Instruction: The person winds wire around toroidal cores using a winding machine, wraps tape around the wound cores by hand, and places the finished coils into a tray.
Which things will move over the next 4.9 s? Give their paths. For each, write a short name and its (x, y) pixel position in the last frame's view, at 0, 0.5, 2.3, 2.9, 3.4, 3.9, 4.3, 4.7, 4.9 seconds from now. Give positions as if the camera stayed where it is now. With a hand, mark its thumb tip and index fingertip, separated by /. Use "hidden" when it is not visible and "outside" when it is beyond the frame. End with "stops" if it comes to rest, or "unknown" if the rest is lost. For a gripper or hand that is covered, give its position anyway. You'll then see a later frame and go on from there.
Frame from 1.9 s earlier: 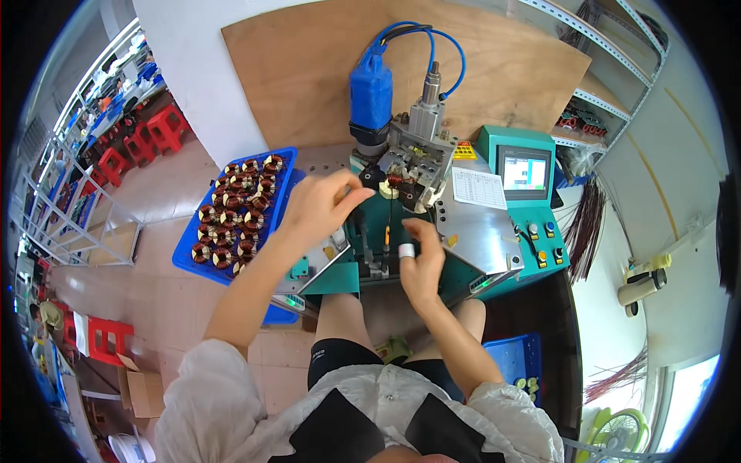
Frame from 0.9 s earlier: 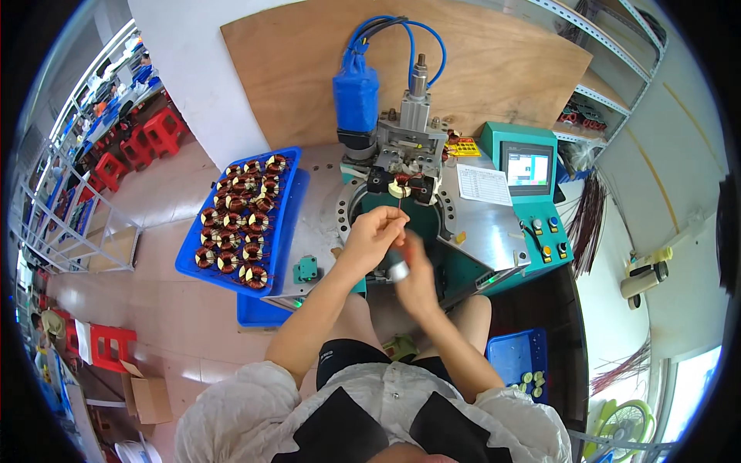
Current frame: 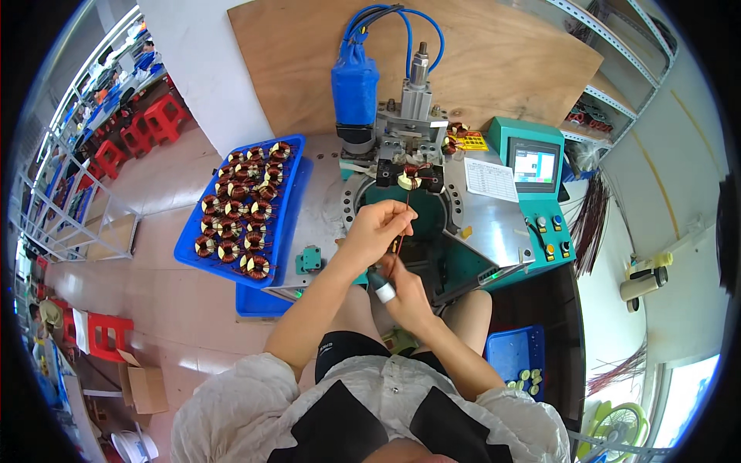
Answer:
dark copper wire strand: (408, 203) (403, 167) hidden hidden hidden hidden hidden hidden hidden
dark copper wire strand: hidden hidden hidden hidden hidden hidden (593, 258) (521, 269) (521, 200)
left hand: (408, 215)/(413, 218) (399, 215)/(398, 204) (407, 215)/(406, 201) (404, 222)/(407, 205) (416, 200)/(410, 193) (367, 183)/(364, 181) (349, 208)/(349, 195) (445, 284)/(451, 261) (456, 288)/(460, 276)
right hand: (389, 274)/(386, 254) (421, 145)/(415, 135) (436, 181)/(428, 164) (442, 167)/(434, 156) (463, 238)/(459, 225) (580, 273)/(581, 275) (585, 280)/(583, 279) (479, 309)/(471, 304) (426, 323)/(419, 314)

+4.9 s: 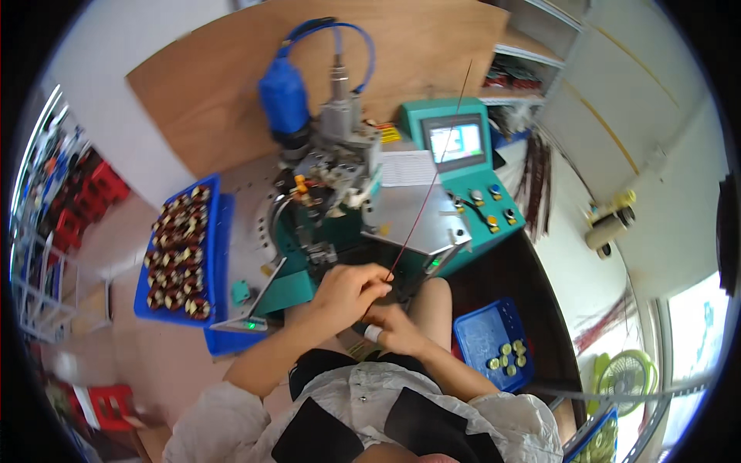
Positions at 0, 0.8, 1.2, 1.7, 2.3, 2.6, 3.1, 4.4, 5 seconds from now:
dark copper wire strand: (433, 183) (315, 75) (308, 77) (266, 123) (321, 207) (308, 222) (246, 249) (320, 218) (306, 163)
left hand: (383, 288)/(385, 275) (318, 159)/(314, 160) (317, 164)/(311, 168) (298, 160)/(289, 166) (322, 217)/(328, 213) (307, 242)/(310, 247) (267, 160)/(260, 161) (325, 233)/(326, 225) (316, 239)/(316, 226)
right hand: (367, 328)/(359, 321) (335, 190)/(321, 174) (337, 191)/(322, 177) (339, 216)/(320, 190) (340, 215)/(321, 193) (345, 214)/(325, 192) (346, 218)/(325, 194) (336, 254)/(332, 232) (311, 141)/(312, 140)

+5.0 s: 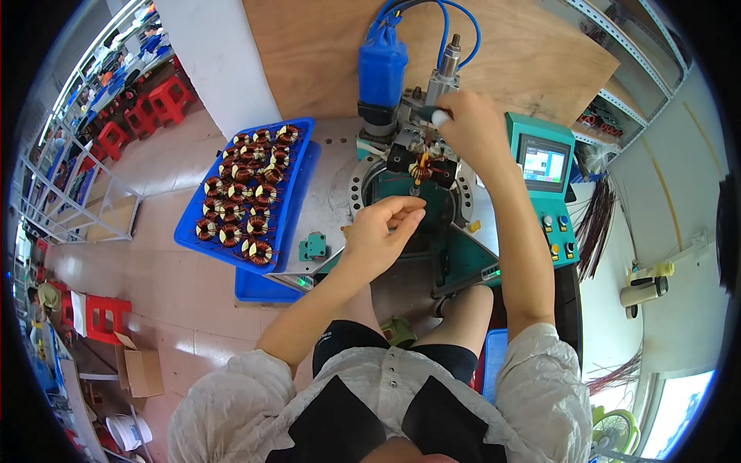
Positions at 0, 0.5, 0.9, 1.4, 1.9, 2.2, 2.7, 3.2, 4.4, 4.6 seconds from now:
dark copper wire strand: (427, 139) (417, 197) (423, 140) (412, 198) (418, 160) (416, 195) (430, 145) hidden hidden hidden
left hand: (416, 216)/(416, 203) (413, 206)/(423, 204) (419, 212)/(415, 192) (410, 202)/(422, 208) (415, 203)/(409, 188) (410, 209)/(417, 211) (422, 181)/(414, 141) (426, 180)/(414, 144) (421, 182)/(404, 137) (423, 179)/(407, 148)
right hand: (440, 120)/(438, 119) (406, 258)/(404, 242) (443, 121)/(440, 117) (402, 264)/(398, 234) (446, 150)/(439, 140) (415, 239)/(411, 226) (453, 128)/(445, 123) (423, 218)/(420, 186) (448, 144)/(441, 128) (423, 204)/(422, 178)

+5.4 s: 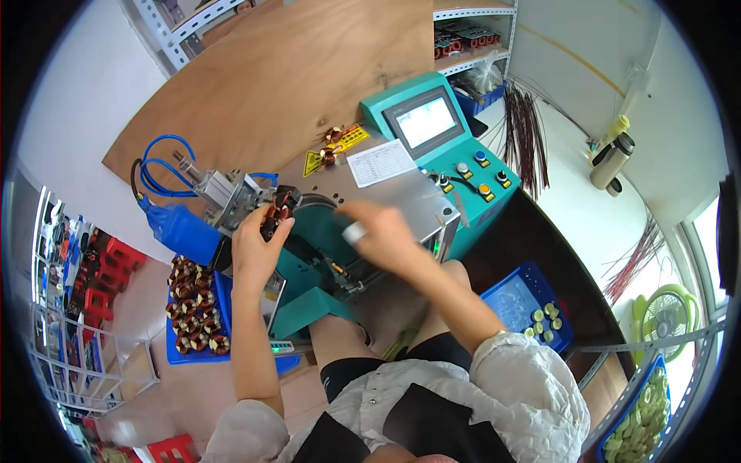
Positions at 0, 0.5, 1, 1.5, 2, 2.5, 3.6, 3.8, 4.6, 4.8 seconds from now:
toroidal core with copper winding: (279, 213) (283, 213) (283, 216) (288, 215) (290, 213) (296, 210) hidden hidden hidden hidden
bare cream toroidal core: hidden hidden hidden hidden hidden hidden hidden hidden (458, 287) (435, 290)
left hand: (288, 220)/(274, 208) (294, 221)/(277, 213) (287, 224)/(275, 214) (279, 216)/(280, 215) (286, 213)/(287, 211) (306, 221)/(296, 208) (167, 314)/(157, 301) (210, 303)/(203, 289) (455, 309)/(451, 275) (438, 304)/(433, 271)
right hand: (364, 226)/(349, 207) (502, 184)/(502, 170) (460, 195)/(451, 177) (311, 226)/(306, 231) (316, 224)/(307, 223) (332, 209)/(323, 214) (513, 265)/(509, 253) (545, 299)/(545, 290) (479, 286)/(442, 268) (456, 283)/(413, 271)

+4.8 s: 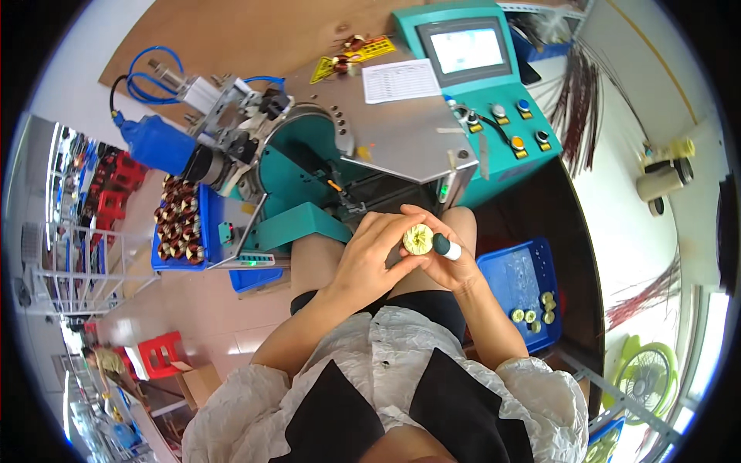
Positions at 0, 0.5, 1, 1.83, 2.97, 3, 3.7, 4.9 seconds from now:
bare cream toroidal core: (418, 240) (341, 200) (304, 190) (271, 125) (270, 123) (273, 121) (282, 120) (257, 124)
left hand: (418, 258)/(419, 218) (343, 211)/(339, 186) (273, 191)/(320, 182) (285, 135)/(266, 121) (284, 130)/(264, 115) (289, 129)/(268, 113) (295, 127)/(277, 111) (235, 142)/(220, 123)
right hand: (443, 240)/(402, 209) (381, 209)/(353, 207) (326, 196)/(316, 177) (301, 115)/(288, 126) (510, 133)/(506, 122) (528, 135)/(529, 124) (555, 162)/(561, 155) (592, 278)/(588, 274)

